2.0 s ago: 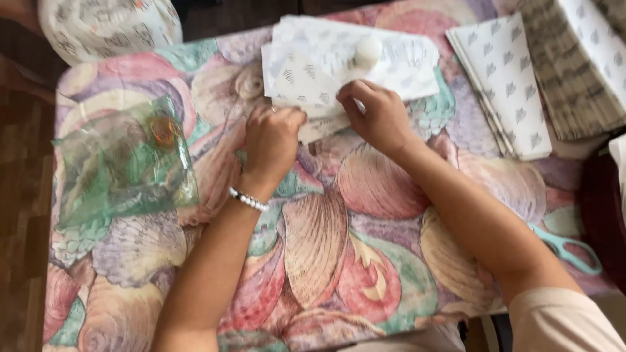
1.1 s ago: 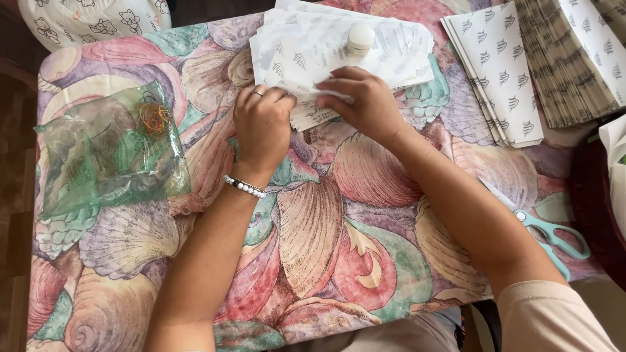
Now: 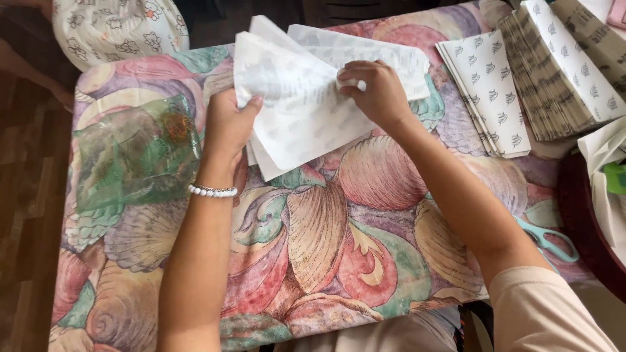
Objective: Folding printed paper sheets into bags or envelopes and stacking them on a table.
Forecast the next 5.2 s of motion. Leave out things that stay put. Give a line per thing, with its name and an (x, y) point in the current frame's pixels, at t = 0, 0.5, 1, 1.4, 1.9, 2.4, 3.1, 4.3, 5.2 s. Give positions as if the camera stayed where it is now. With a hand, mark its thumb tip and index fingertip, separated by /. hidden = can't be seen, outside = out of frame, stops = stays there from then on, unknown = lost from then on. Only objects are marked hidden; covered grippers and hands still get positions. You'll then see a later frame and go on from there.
bunch of white printed paper sheets: (298, 103) (230, 123) (320, 152) (343, 147) (347, 157) (345, 162) (343, 150) stops
small white bottle: (349, 79) (358, 66) stops
left hand: (262, 97)/(266, 90) (184, 140)/(188, 116) (273, 144)/(266, 134) (300, 143)/(297, 136) (296, 156)/(293, 140) (295, 155)/(293, 135) (286, 156)/(289, 135) (279, 154)/(281, 132) (278, 151)/(281, 124)
right hand: (342, 88)/(337, 77) (366, 66)/(371, 30) (388, 131)/(395, 83) (414, 177)/(433, 109) (418, 157)/(451, 102) (409, 166)/(461, 101) (409, 163)/(440, 108) (405, 166)/(440, 113) (401, 162)/(421, 123)

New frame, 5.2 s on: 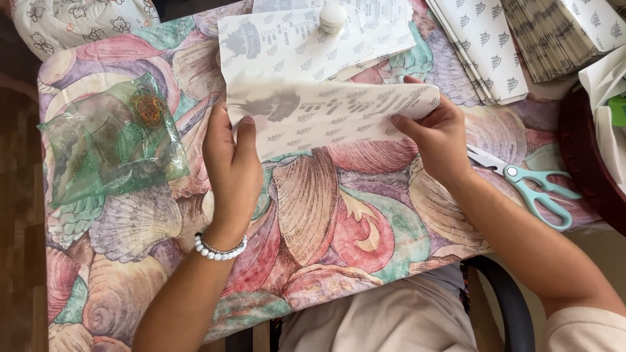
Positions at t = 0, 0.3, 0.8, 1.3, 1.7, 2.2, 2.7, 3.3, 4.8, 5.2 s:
bunch of white printed paper sheets: (318, 112) (315, 105) (316, 113) (320, 100) (328, 101) (324, 102) (319, 102) (320, 110) (340, 195) (334, 196)
left hand: (248, 120)/(247, 89) (248, 117)/(236, 90) (262, 116)/(263, 104) (254, 114)/(244, 83) (254, 112)/(255, 98) (244, 115)/(249, 104) (248, 120)/(249, 102) (247, 125)/(254, 123) (273, 152)/(279, 156) (277, 156)/(282, 158)
right hand: (387, 121)/(405, 75) (380, 125)/(390, 98) (380, 127)/(388, 107) (385, 119)/(394, 104) (381, 127)/(390, 113) (381, 127)/(391, 108) (354, 82)/(355, 65) (346, 72)/(345, 74) (335, 147)/(335, 150) (333, 152)/(328, 152)

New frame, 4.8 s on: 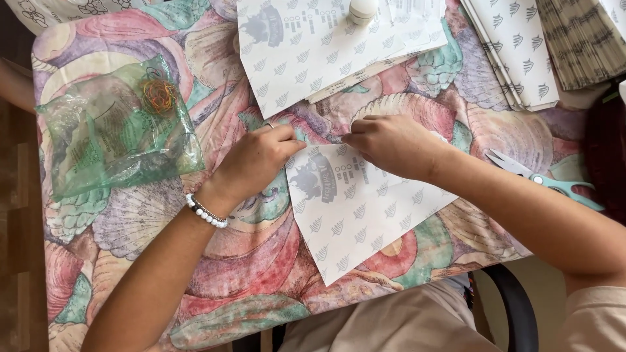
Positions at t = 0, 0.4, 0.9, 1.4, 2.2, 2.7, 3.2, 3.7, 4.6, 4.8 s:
left hand: (293, 147)/(298, 152) (298, 152)/(303, 154) (293, 151)/(294, 157) (283, 155)/(290, 146) (316, 173)/(338, 144) (315, 179)/(341, 151) (328, 174)/(347, 148) (341, 173)/(366, 141) (347, 172)/(372, 147) (346, 172)/(375, 146)
right hand: (359, 146)/(358, 148) (357, 151)/(352, 150) (357, 153)/(338, 152) (357, 154)/(341, 155) (414, 142)/(402, 145) (417, 154)/(390, 150) (419, 153)/(405, 148) (423, 152)/(429, 156) (446, 149)/(448, 156) (399, 154)/(393, 153)

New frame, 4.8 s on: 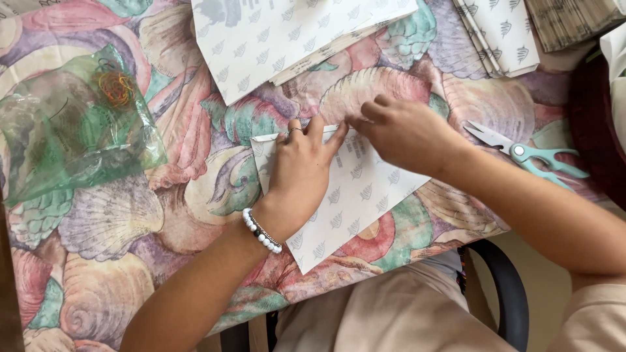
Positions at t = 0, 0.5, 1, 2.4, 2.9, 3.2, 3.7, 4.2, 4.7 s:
bunch of white printed paper sheets: (344, 181) (340, 179) (337, 183) (403, 89) (363, 80) (391, 120) (380, 162) (379, 151) (390, 170)
left hand: (317, 155)/(345, 126) (291, 160)/(301, 132) (300, 164)/(309, 125) (352, 96)/(344, 97) (295, 123)/(297, 122) (212, 196)/(252, 111) (289, 155)/(293, 140) (288, 162)/(294, 156) (310, 217)/(312, 207)
right hand: (370, 133)/(365, 133) (401, 134)/(403, 136) (350, 137)/(323, 120) (455, 109)/(528, 16) (363, 111)/(378, 94) (425, 117)/(399, 62) (361, 141)/(331, 129) (345, 236)/(337, 226) (344, 246)/(336, 221)

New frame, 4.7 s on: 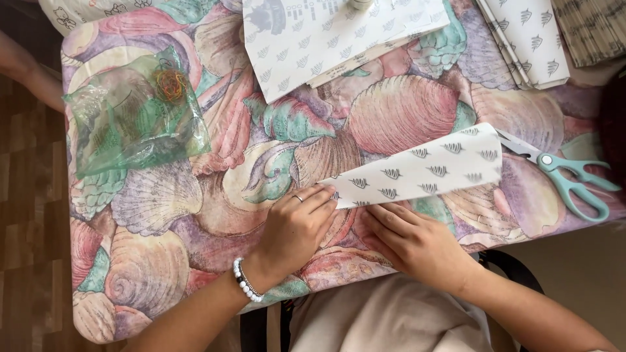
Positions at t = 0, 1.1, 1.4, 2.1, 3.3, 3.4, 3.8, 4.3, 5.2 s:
left hand: (337, 210)/(339, 201) (337, 216)/(343, 211) (337, 217)/(346, 210) (340, 217)/(348, 208) (330, 213)/(338, 208) (329, 213)/(337, 209) (330, 212)/(336, 209) (318, 214)/(361, 197) (330, 215)/(358, 200)
right hand: (367, 240)/(361, 216) (419, 199)/(412, 199) (418, 198)/(413, 198) (396, 205)/(398, 205) (413, 209)/(406, 206) (385, 208)/(384, 207) (419, 202)/(419, 200) (445, 198)/(431, 189) (448, 197)/(443, 187)

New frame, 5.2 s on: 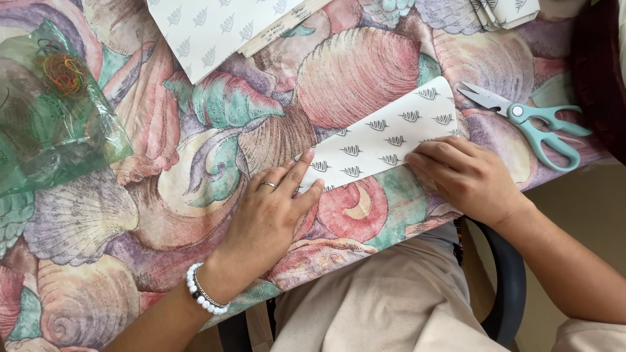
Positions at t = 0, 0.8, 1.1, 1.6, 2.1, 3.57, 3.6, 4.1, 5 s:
left hand: (290, 205)/(319, 183) (286, 204)/(326, 187) (283, 204)/(331, 189) (294, 203)/(331, 189) (302, 202)/(325, 197) (303, 188)/(352, 178) (302, 187)/(352, 178) (311, 190)/(339, 165) (300, 193)/(343, 165)
right hand: (416, 167)/(409, 157) (418, 168)/(410, 158) (388, 181)/(371, 173) (402, 169)/(391, 164) (333, 176)/(321, 137) (423, 163)/(420, 156) (426, 163)/(420, 155) (374, 172)/(355, 128) (414, 172)/(400, 160)

